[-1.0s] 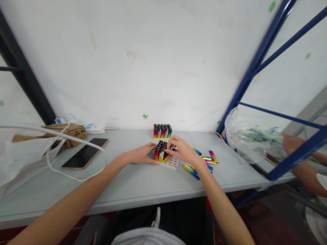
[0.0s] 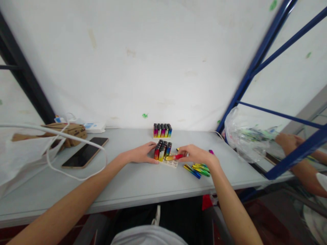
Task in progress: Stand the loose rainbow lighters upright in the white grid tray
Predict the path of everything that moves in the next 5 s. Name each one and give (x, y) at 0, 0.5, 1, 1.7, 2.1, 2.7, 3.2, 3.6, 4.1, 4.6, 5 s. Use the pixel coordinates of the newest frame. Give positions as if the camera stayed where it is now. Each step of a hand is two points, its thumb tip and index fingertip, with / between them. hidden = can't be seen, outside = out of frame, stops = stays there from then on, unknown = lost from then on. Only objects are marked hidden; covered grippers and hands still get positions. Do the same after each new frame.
red and yellow lighter: (175, 157) (169, 154) stops
blue and yellow lighter: (197, 150) (197, 150) (197, 150) (197, 150) (197, 150) (197, 150) (197, 150) (197, 150) (194, 140) (187, 134) (181, 141)
right hand: (178, 161)/(179, 160) (170, 154)/(169, 152) (170, 153)/(167, 150) (169, 154)/(165, 148) (167, 152)/(167, 151) (162, 152)/(172, 152) (163, 150)/(173, 150) (198, 139)/(199, 141) (193, 142)/(196, 141) (185, 128)/(183, 132) (180, 131)/(182, 144)

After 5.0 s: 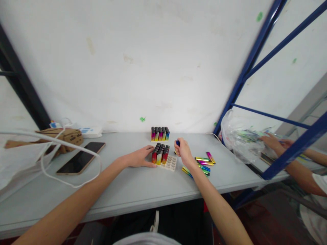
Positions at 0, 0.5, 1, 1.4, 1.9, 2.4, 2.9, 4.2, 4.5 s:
blue and yellow lighter: (178, 144) (177, 144) (175, 143) (168, 155) (164, 160) stops
magenta and yellow lighter: (211, 158) (211, 158) (211, 158) (211, 158) (211, 158) (211, 158) (211, 158) hidden (203, 148)
right hand: (177, 134)/(180, 147) (175, 135)/(178, 148) (172, 135)/(171, 142) (162, 152)/(167, 153) (162, 158)/(165, 154) (161, 155)/(167, 154) (159, 157)/(165, 157) (195, 149)/(194, 145) (201, 145)/(202, 146)

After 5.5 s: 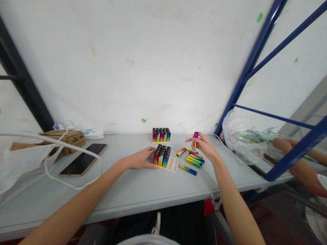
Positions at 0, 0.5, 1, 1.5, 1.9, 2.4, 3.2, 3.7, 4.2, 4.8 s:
magenta and yellow lighter: (196, 140) (186, 143) (183, 146) (180, 147) (175, 150) (174, 153) stops
green and yellow lighter: (195, 161) (195, 161) (195, 161) (195, 161) (195, 161) (195, 161) (195, 161) (194, 159) (195, 150) (185, 144)
right hand: (191, 139)/(194, 139) (179, 138)/(184, 147) (177, 143)/(183, 151) (174, 144)/(180, 151) (172, 146)/(178, 152) (171, 154)/(176, 157) (192, 152)/(193, 152) (200, 165)/(198, 163) (196, 149)/(198, 149) (181, 136)/(182, 137)

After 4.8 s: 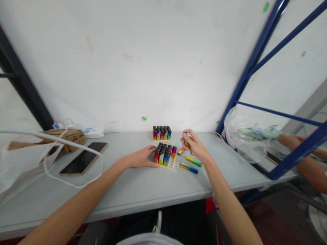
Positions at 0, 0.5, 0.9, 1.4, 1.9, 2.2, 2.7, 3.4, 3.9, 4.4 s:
green and yellow lighter: (186, 142) (180, 144) (181, 144) (180, 144) (175, 154) stops
right hand: (182, 135)/(183, 135) (178, 137)/(180, 147) (179, 134)/(179, 145) (176, 141)/(177, 145) (173, 151)/(179, 152) (172, 152)/(178, 153) (172, 151)/(178, 153) (173, 150)/(180, 152) (173, 153)/(179, 154) (173, 150)/(182, 154)

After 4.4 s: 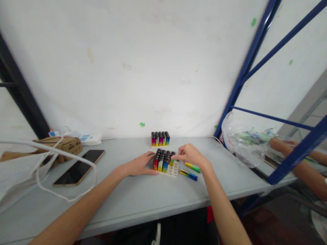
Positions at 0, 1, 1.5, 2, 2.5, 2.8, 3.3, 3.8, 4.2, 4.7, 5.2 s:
magenta and yellow lighter: (196, 155) (196, 155) (194, 152) (198, 144) (198, 139) (192, 141) (181, 147) (180, 147) (181, 146) (172, 164) (171, 163)
right hand: (171, 156)/(181, 160) (196, 148)/(194, 145) (196, 157)/(196, 155) (199, 147)/(197, 148) (191, 145)/(191, 143) (185, 140)/(186, 145) (174, 143)/(181, 152) (173, 143)/(179, 152) (175, 145)/(174, 150) (171, 160)/(173, 161) (170, 159)/(173, 160)

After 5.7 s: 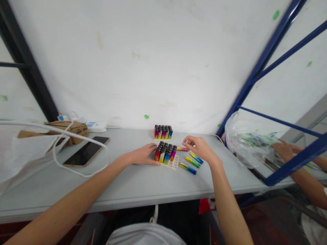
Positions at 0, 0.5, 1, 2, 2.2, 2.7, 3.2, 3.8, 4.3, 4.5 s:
green and yellow lighter: hidden (191, 147) (198, 131) (185, 141) (185, 142) (182, 142) (177, 151) (172, 158) stops
right hand: (183, 144)/(183, 146) (193, 151)/(190, 148) (198, 133)/(198, 132) (180, 137)/(185, 146) (179, 139)/(185, 147) (176, 140)/(182, 148) (175, 146)/(176, 148) (172, 157)/(175, 156) (173, 153)/(181, 158) (188, 141)/(186, 143)

